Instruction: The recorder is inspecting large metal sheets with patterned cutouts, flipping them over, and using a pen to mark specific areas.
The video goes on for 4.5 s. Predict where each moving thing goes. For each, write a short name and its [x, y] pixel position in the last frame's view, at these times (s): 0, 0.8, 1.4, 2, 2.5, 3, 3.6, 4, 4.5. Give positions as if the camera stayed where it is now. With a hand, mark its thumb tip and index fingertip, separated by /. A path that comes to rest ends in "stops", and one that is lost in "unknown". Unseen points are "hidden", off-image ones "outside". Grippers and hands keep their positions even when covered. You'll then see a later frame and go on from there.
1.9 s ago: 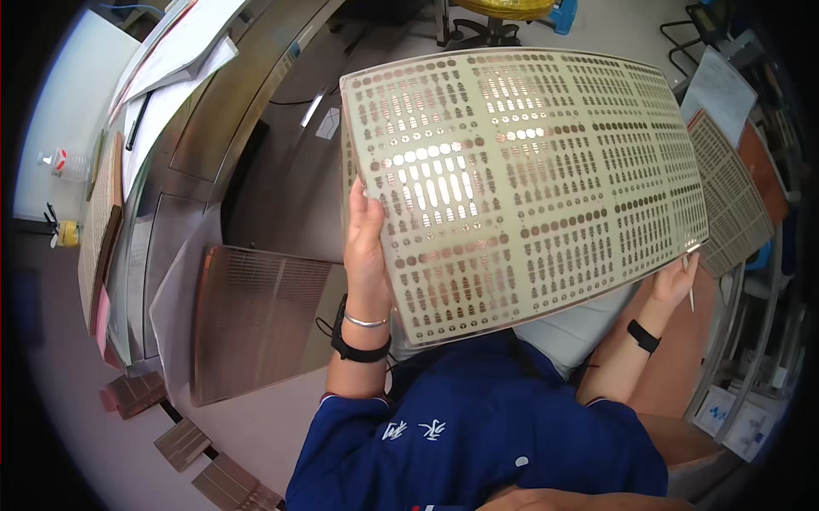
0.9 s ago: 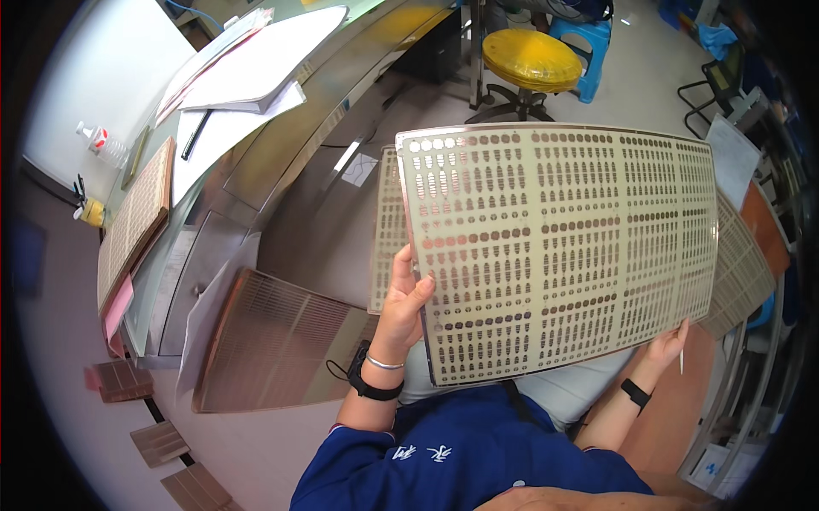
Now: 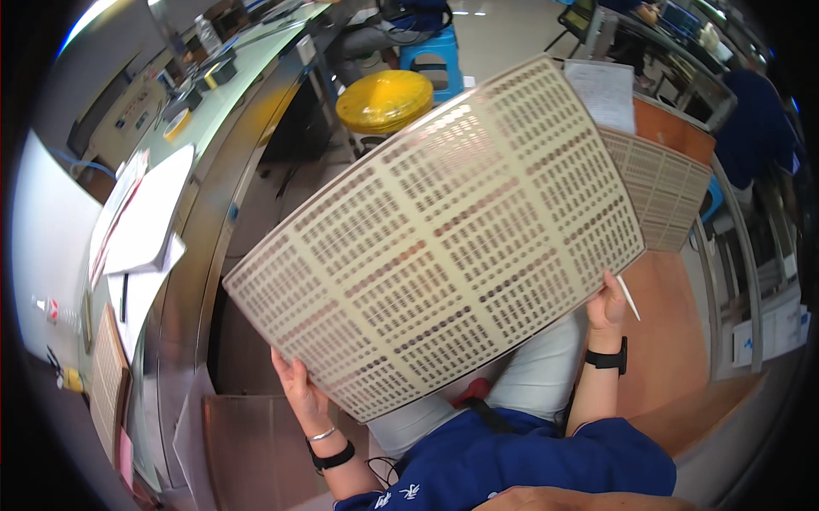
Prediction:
patterned copper sheet: [454, 236] [482, 232] [624, 208] [664, 274] [646, 206] [632, 181] stops
patterned copper sheet: [307, 305] [307, 305] [307, 305] [307, 305] [307, 305] [307, 305] [423, 279] [432, 275] [436, 285]
white pen: [628, 296] [635, 289] [681, 306] [704, 320] [657, 218] [581, 198] [595, 264] [581, 278] [611, 264]
left hand: [297, 359]/[279, 334] [301, 360]/[293, 339] [425, 326]/[418, 288] [401, 324]/[404, 306] [380, 333]/[382, 318] [362, 348]/[363, 333] [313, 356]/[308, 343] [319, 355]/[315, 347] [295, 358]/[308, 344]
right hand: [606, 273]/[602, 250] [616, 263]/[604, 234] [679, 265]/[682, 242] [703, 299]/[709, 291] [658, 196]/[670, 204] [568, 193]/[602, 175] [587, 240]/[586, 226] [581, 255]/[581, 237] [599, 247]/[598, 238]

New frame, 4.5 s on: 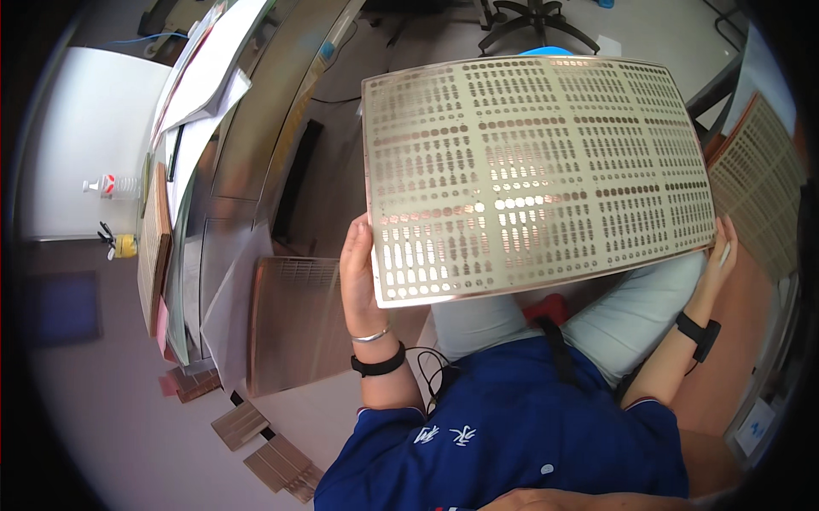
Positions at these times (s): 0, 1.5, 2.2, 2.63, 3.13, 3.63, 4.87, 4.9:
patterned copper sheet: [544, 176] [566, 152] [565, 159] [573, 173] [591, 178] [589, 170] [571, 83] [577, 95]
white pen: [724, 255] [727, 284] [733, 290] [763, 266] [761, 258] [757, 262] [720, 242] [721, 246]
left hand: [362, 224]/[382, 209] [390, 249]/[387, 209] [394, 234]/[385, 205] [387, 226]/[384, 210] [379, 227]/[381, 214] [371, 228]/[372, 213] [552, 175]/[539, 135] [541, 175]/[529, 135]
right hand: [723, 229]/[725, 218] [728, 249]/[729, 235] [736, 252]/[741, 240] [749, 222]/[737, 208] [746, 212]/[733, 205] [744, 221]/[730, 208] [719, 212]/[698, 182] [725, 209]/[700, 179]

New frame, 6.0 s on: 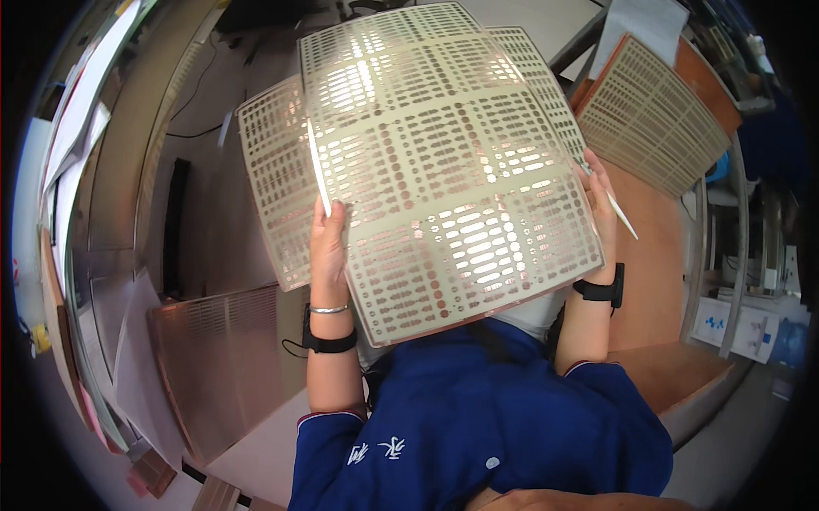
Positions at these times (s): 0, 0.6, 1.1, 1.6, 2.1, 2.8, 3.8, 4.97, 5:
patterned copper sheet: [442, 166] [456, 165] [442, 154] [463, 143] [472, 120] [479, 157] [492, 155] [545, 168] [545, 168]
white pen: [618, 211] [625, 213] [627, 210] [628, 196] [668, 218] hidden [677, 256] [691, 216] [692, 216]
left hand: [338, 199]/[341, 180] [333, 206]/[336, 184] [327, 211]/[328, 187] [257, 224]/[306, 174] [333, 256]/[320, 213] [327, 253]/[325, 218] [309, 244]/[322, 224] [283, 245]/[294, 234] [283, 247]/[294, 235]
right hand: [596, 172]/[583, 153] [606, 174]/[591, 155] [602, 173]/[580, 152] [601, 148]/[583, 128] [660, 168]/[650, 144] unknown

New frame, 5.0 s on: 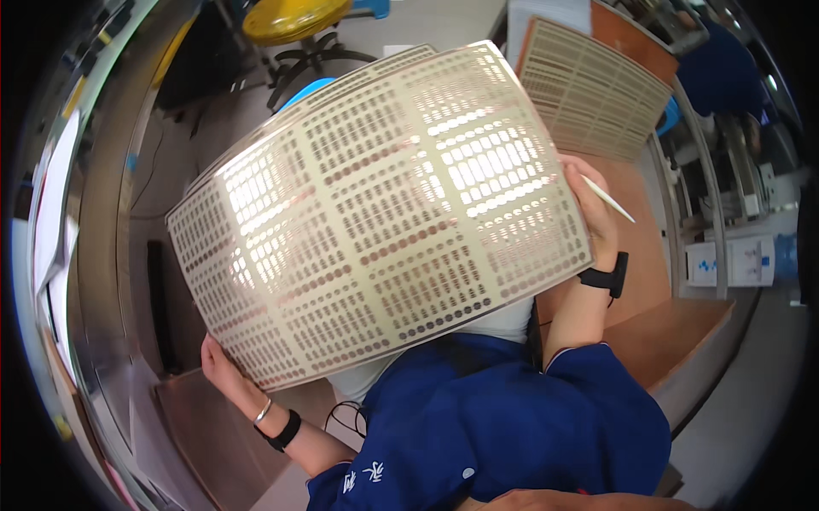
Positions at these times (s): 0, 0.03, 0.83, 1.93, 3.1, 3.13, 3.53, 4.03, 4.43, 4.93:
patterned copper sheet: [384, 217] [384, 217] [383, 202] [389, 239] [366, 201] [360, 187] [361, 143] [377, 190] stops
white pen: [607, 198] [607, 198] [599, 203] hidden [588, 188] [585, 189] [561, 212] [560, 192] stops
left hand: [207, 337]/[216, 326] [207, 339]/[216, 327] [203, 338]/[209, 329] [208, 321]/[210, 295] [217, 299]/[225, 258] [225, 298]/[231, 259] [353, 253]/[327, 211] [322, 280]/[314, 251] [326, 275]/[315, 253] [329, 280]/[304, 258]
right hand: [575, 166]/[553, 162] [573, 166]/[551, 162] [567, 170]/[552, 167] [597, 149]/[572, 133] [552, 159]/[532, 143] [546, 159]/[526, 143] [531, 176]/[512, 158] [532, 165]/[521, 154] stops

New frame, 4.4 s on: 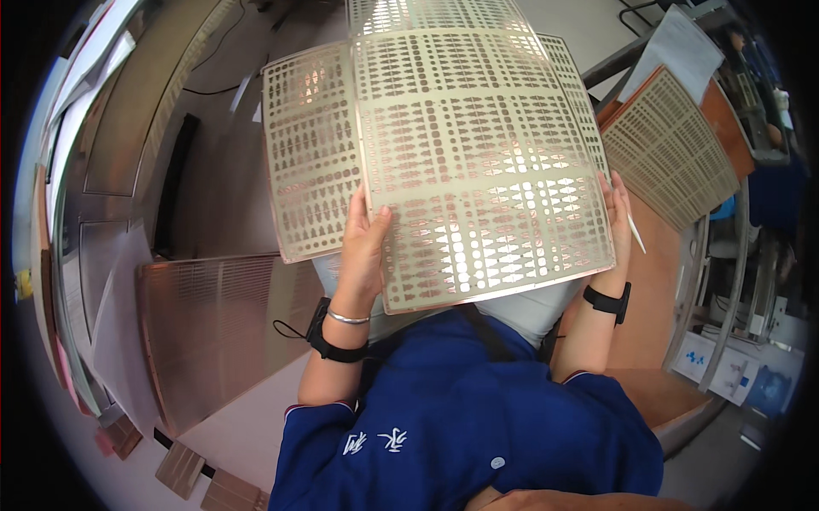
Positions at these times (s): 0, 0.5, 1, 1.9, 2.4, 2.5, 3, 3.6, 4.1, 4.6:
patterned copper sheet: [476, 147] [479, 147] [476, 145] [469, 127] [507, 120] [511, 119] [483, 157] [478, 149] [467, 152] [453, 152]
white pen: [632, 227] [638, 229] [642, 232] [646, 232] [653, 228] [653, 229] [597, 210] [566, 216] [515, 196] [514, 201]
left hand: [388, 205]/[380, 178] [389, 212]/[364, 179] [371, 216]/[343, 181] [357, 230]/[326, 181] [344, 234]/[340, 172] [317, 225]/[347, 163] [312, 231]/[306, 200] [263, 224]/[263, 204] [544, 324]/[565, 297] [558, 319]/[568, 297]
right hand: [618, 190]/[609, 174] [627, 194]/[619, 173] [635, 195]/[628, 174] [646, 206]/[642, 176] [638, 185]/[622, 159] [638, 185]/[623, 159] [581, 178]/[563, 173] [572, 184]/[572, 180] [520, 188]/[514, 173] [520, 182]/[507, 161]

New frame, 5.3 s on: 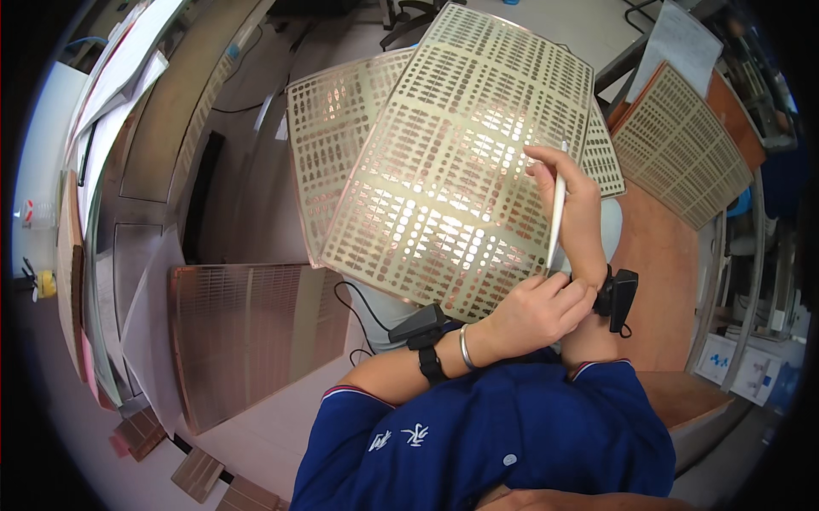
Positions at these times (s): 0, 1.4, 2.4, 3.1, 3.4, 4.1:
patterned copper sheet: [463, 164] [456, 150] [467, 141] [475, 148] [471, 149] [500, 156]
white pen: [558, 211] [639, 225] [665, 227] [677, 250] [674, 248] [679, 263]
left hand: [570, 310]/[588, 285] [390, 270]/[389, 244] [320, 268]/[320, 236] [275, 252]/[287, 242] [267, 250]/[282, 242] unknown
right hand: [535, 171]/[531, 155] [637, 192]/[631, 178] [664, 191]/[653, 173] [676, 206]/[666, 190] [669, 209]/[659, 196] [666, 224]/[655, 211]

